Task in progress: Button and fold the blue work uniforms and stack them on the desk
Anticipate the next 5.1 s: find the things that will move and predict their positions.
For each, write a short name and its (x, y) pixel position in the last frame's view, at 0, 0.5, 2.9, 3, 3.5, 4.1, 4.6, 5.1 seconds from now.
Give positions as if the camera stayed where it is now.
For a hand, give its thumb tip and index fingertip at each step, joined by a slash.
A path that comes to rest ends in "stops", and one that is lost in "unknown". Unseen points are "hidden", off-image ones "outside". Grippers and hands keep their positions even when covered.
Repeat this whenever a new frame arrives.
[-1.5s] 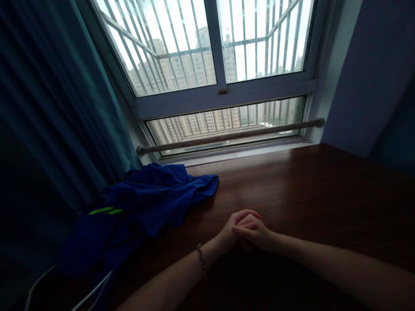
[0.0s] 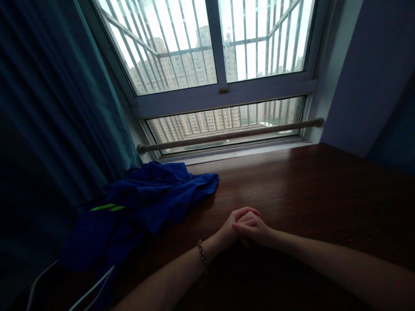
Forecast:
dark blue work jacket with neon stripes: (140, 208) (140, 208) (140, 208) (140, 208) (140, 208) (140, 208) (139, 208) (176, 223)
left hand: (256, 221)/(260, 218) (256, 221)/(260, 219) (257, 222)/(260, 218) (257, 222)/(260, 218) (256, 222)/(260, 218) (240, 217)/(243, 202) (185, 199)/(186, 194) (228, 229)/(234, 225)

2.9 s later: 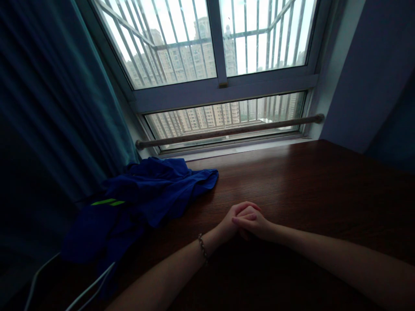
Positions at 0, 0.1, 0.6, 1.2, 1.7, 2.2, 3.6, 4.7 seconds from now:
dark blue work jacket with neon stripes: (140, 203) (140, 203) (140, 203) (140, 203) (139, 203) (176, 216) (255, 227) (290, 217)
left hand: (256, 215)/(259, 212) (256, 215)/(259, 212) (255, 215)/(259, 212) (239, 211)/(243, 196) (184, 194)/(185, 190) (228, 222)/(234, 219) (192, 196)/(180, 199) (201, 207)/(206, 201)

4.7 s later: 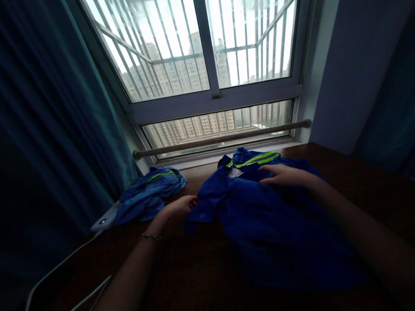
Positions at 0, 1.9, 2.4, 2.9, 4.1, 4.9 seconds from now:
dark blue work jacket with neon stripes: (276, 216) (289, 174) (245, 229) (245, 233) (242, 226) (241, 222)
left hand: (198, 213)/(203, 207) (209, 180)/(211, 180) (179, 158)/(161, 158) (231, 187)/(227, 182) (233, 184)/(233, 179) (235, 187)/(236, 182)

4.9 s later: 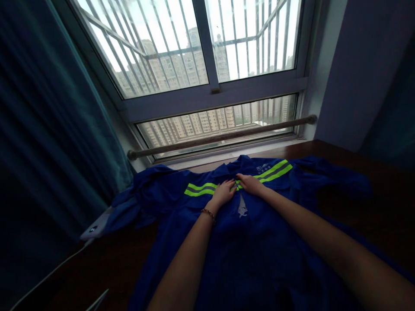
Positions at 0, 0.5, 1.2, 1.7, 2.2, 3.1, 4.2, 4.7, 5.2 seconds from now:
left hand: (237, 189)/(238, 183) (234, 180)/(234, 175) (237, 185)/(237, 184) (235, 185)/(234, 184) (239, 184)/(236, 182) (235, 174)/(235, 177) (235, 177)/(233, 180) (235, 177)/(230, 178) (237, 181)/(232, 177)
right hand: (240, 183)/(236, 176) (242, 183)/(237, 181) (241, 186)/(242, 188) (241, 183)/(240, 181) (244, 177)/(240, 175) (239, 176)/(237, 175) (238, 178)/(236, 174) (236, 179)/(238, 174) (238, 177)/(240, 174)

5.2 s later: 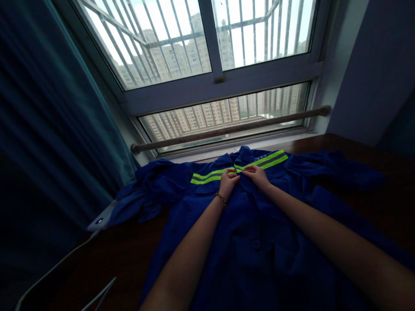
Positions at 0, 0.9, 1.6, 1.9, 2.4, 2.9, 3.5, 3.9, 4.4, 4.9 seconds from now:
dark blue work jacket with neon stripes: (248, 225) (248, 224) (251, 223) (254, 221) (253, 223) (251, 220) (251, 220) (252, 217) (250, 218) (250, 220)
left hand: (242, 177)/(236, 172) (238, 176)/(236, 175) (239, 173)/(238, 168) (242, 189)/(242, 185) (240, 189)/(240, 188) (240, 187)/(239, 187) (236, 190)/(240, 188) (241, 185)/(240, 184) (241, 183)/(235, 184) unknown
right hand: (243, 172)/(244, 170) (240, 186)/(241, 181) (250, 178)/(248, 178) (250, 183)/(248, 181) (245, 183)/(243, 181) (242, 185)/(239, 182) (243, 188)/(240, 185) (244, 184)/(240, 182) stops

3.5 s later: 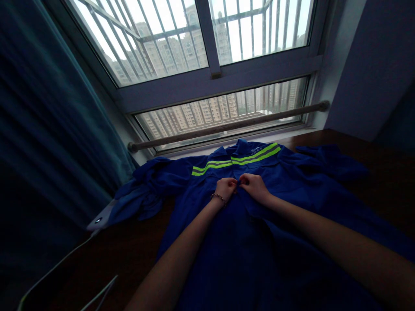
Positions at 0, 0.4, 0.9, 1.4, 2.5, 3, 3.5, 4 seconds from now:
right hand: (242, 185)/(239, 182) (243, 181)/(239, 178) (241, 182)/(237, 179) (240, 181)/(238, 178) (244, 174)/(243, 177) (239, 201)/(241, 196) (251, 203)/(249, 199) (251, 192)/(254, 194)

